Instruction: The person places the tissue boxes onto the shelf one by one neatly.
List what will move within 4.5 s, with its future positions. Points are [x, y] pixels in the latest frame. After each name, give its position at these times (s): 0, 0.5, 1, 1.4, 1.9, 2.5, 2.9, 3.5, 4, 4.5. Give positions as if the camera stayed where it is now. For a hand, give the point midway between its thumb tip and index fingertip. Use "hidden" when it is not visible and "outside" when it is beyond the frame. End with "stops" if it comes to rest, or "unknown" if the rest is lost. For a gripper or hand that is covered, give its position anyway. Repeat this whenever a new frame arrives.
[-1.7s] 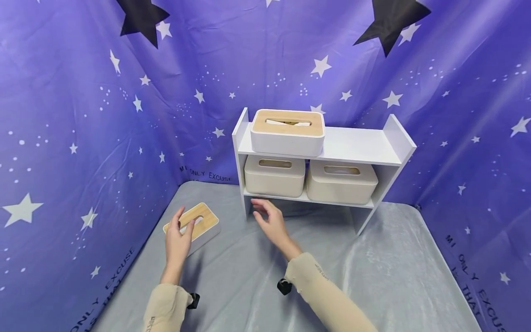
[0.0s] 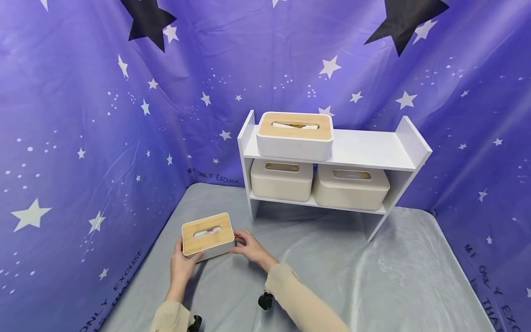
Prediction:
white tissue box with wooden lid: [208, 237] [223, 237] [249, 234] [269, 229] [290, 223] [321, 217] [340, 210] [374, 182] [378, 163] [375, 146]
left hand: [192, 246] [207, 246] [231, 240] [248, 236] [268, 229] [296, 221] [311, 214] [341, 183] [345, 165] [345, 162]
right hand: [234, 242] [251, 244] [279, 244] [299, 242] [324, 239] [361, 238] [385, 236] [425, 209] [431, 177] [418, 159]

